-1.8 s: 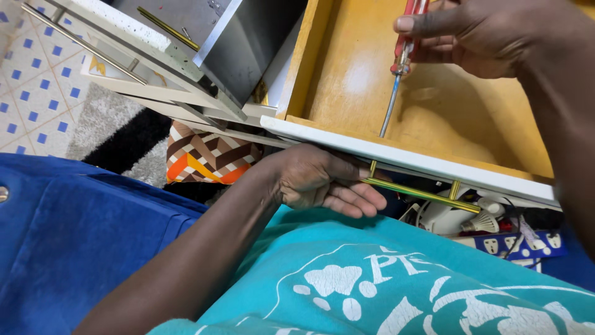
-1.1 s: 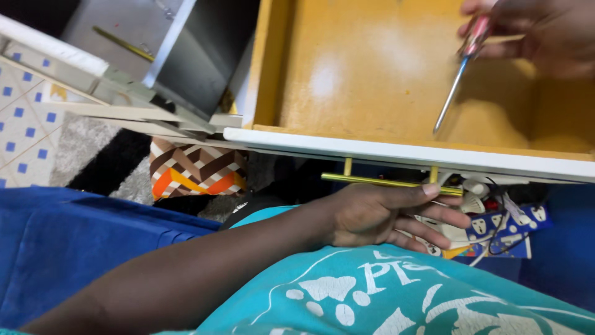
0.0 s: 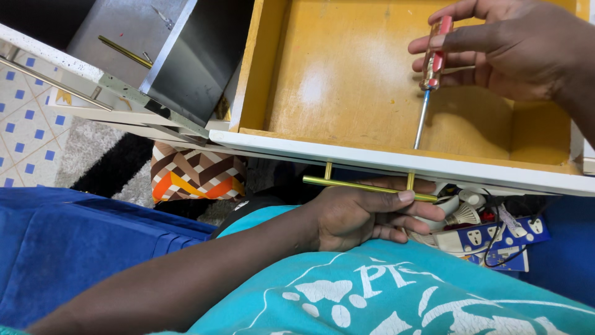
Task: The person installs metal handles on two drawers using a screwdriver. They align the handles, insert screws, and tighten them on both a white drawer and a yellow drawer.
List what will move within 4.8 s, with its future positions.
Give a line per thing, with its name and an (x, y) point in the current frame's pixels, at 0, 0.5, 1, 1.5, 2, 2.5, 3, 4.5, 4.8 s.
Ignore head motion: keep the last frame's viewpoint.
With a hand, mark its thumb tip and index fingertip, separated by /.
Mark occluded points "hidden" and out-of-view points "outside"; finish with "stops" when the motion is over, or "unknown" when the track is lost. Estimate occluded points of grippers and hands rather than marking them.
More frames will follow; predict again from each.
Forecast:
left hand: (412, 192)/(435, 207) (412, 193)/(435, 196) (413, 197)/(435, 195) (410, 198)/(431, 194) (408, 197)/(429, 191) (404, 193)/(422, 192) (405, 195)/(427, 189) (404, 193)/(421, 185) (402, 194)/(421, 185)
right hand: (438, 39)/(439, 21) (439, 43)/(436, 17) (440, 39)/(437, 13) (444, 36)/(436, 17) (438, 37)/(432, 16) (426, 45)/(425, 28) (434, 27)/(440, 24) (418, 11)/(426, 29) (427, 9)/(421, 27)

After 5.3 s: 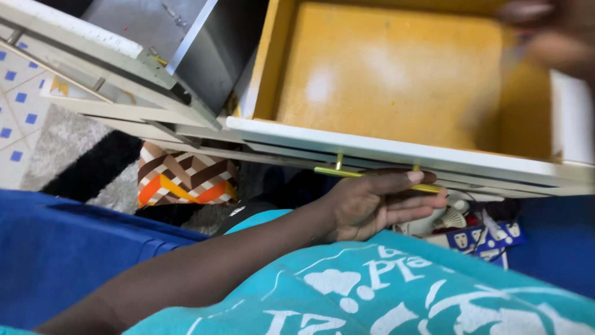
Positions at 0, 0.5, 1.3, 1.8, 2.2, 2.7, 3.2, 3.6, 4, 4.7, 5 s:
red-handled screwdriver: (507, 63) (484, 175) (448, 199) (364, 198) (356, 199) (440, 232) (448, 250) (447, 264) (412, 253) (412, 35) (372, 71)
gold bar handle: (377, 180) (364, 184) (311, 179) (346, 184) (399, 189) (395, 189) (390, 191) (365, 194) (364, 195) (320, 180) (321, 184)
yellow drawer with white front: (400, 70) (398, 75) (395, 81) stops
left hand: (415, 177)/(431, 182) (407, 191)/(423, 196) (284, 185)/(278, 171) (348, 215)/(345, 168) (334, 169)/(335, 178) (332, 168)/(351, 177) (336, 172)/(346, 184) (328, 169)/(338, 182) (333, 170)/(341, 186) (335, 176)/(342, 183) (332, 201)/(336, 194)
right hand: (466, 56)/(461, 50) (461, 174)/(456, 147) (397, 193)/(400, 181) (338, 182)/(329, 181) (334, 192)/(334, 199) (403, 212)/(420, 199) (407, 205)/(409, 209) (415, 203)/(399, 216) (402, 204)/(380, 198) outside (370, 7)/(374, 21)

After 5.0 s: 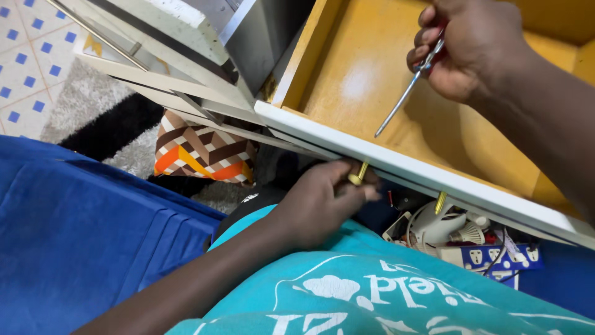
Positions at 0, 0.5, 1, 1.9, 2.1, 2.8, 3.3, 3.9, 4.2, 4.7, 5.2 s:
red-handled screwdriver: (425, 65) (405, 80) (401, 78) (409, 74) (400, 82) (408, 74) (409, 81) (403, 69) (403, 78) (406, 80) (399, 75)
left hand: (367, 199)/(368, 191) (377, 197)/(368, 181) (381, 199)/(372, 185) (374, 197)/(372, 188) (372, 198)/(373, 193) (369, 198)/(371, 196) (367, 196)/(370, 193) (366, 194)/(366, 193) (367, 193)/(369, 192) (366, 195)/(368, 194) (361, 190)/(363, 192)
right hand: outside/(439, 10) (413, 3)/(411, 28) (402, 32)/(396, 26) outside/(439, 14) outside/(421, 19) outside/(425, 9) (444, 12)/(424, 28) outside/(414, 23) outside/(427, 27) (434, 10)/(417, 21) (436, 1)/(404, 27)

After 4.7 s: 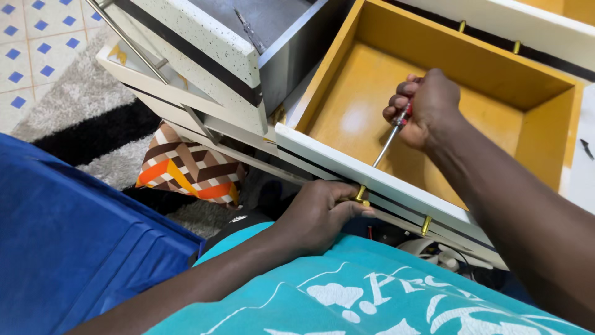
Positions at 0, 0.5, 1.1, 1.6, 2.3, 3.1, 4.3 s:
red-handled screwdriver: (400, 121) (395, 116) (388, 111) (389, 110) (395, 116) stops
left hand: (368, 209)/(368, 210) (363, 205)/(362, 208) (365, 205)/(363, 206) (364, 207)/(361, 207) (370, 210)/(369, 208) (371, 192)/(369, 204) (370, 193)/(366, 205)
right hand: (426, 70)/(413, 76) (429, 64)/(403, 79) (421, 50)/(402, 71) (422, 48)/(396, 67) (430, 52)/(413, 68) (424, 63)/(406, 77) (421, 66)/(410, 76)

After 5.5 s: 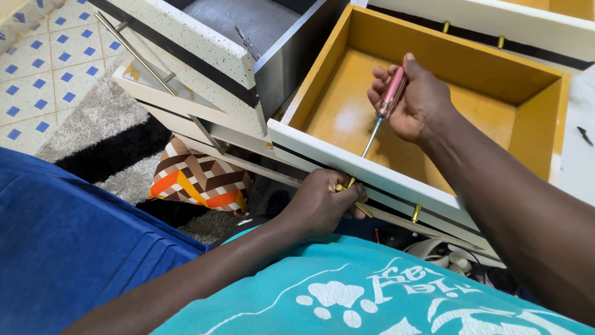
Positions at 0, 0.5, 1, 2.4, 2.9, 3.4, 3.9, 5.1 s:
red-handled screwdriver: (384, 112) (387, 113) (389, 112) (477, 82) (439, 206) (478, 85) (397, 106) (377, 117)
gold bar handle: (354, 201) (356, 200) (358, 201) (390, 213) (344, 176) (352, 193) (350, 189) (375, 216)
left hand: (363, 188)/(364, 200) (365, 191)/(365, 203) (366, 190)/(365, 202) (348, 175)/(374, 187) (339, 185)/(364, 193) (339, 187)/(360, 210) (366, 195)/(353, 177) (352, 187)/(351, 189)
right hand: (415, 59)/(396, 72) (415, 55)/(398, 76) (414, 56)/(404, 70) outside/(522, 18) (398, 224)/(404, 194) outside/(537, 25) (413, 48)/(411, 59) (393, 63)/(384, 78)

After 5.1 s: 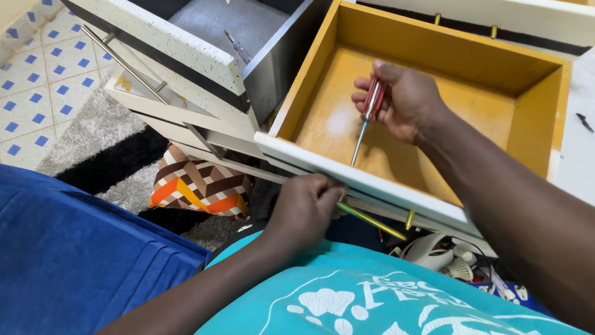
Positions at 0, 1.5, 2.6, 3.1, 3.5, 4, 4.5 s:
gold bar handle: (367, 220) (320, 172) (343, 206) (334, 192) (303, 179) (336, 199) (371, 209)
left hand: (342, 191)/(342, 193) (360, 186)/(366, 199) (350, 194)/(338, 212) (339, 188)/(342, 194) (338, 184)/(352, 210) (324, 194)/(331, 195) (326, 181)/(337, 195)

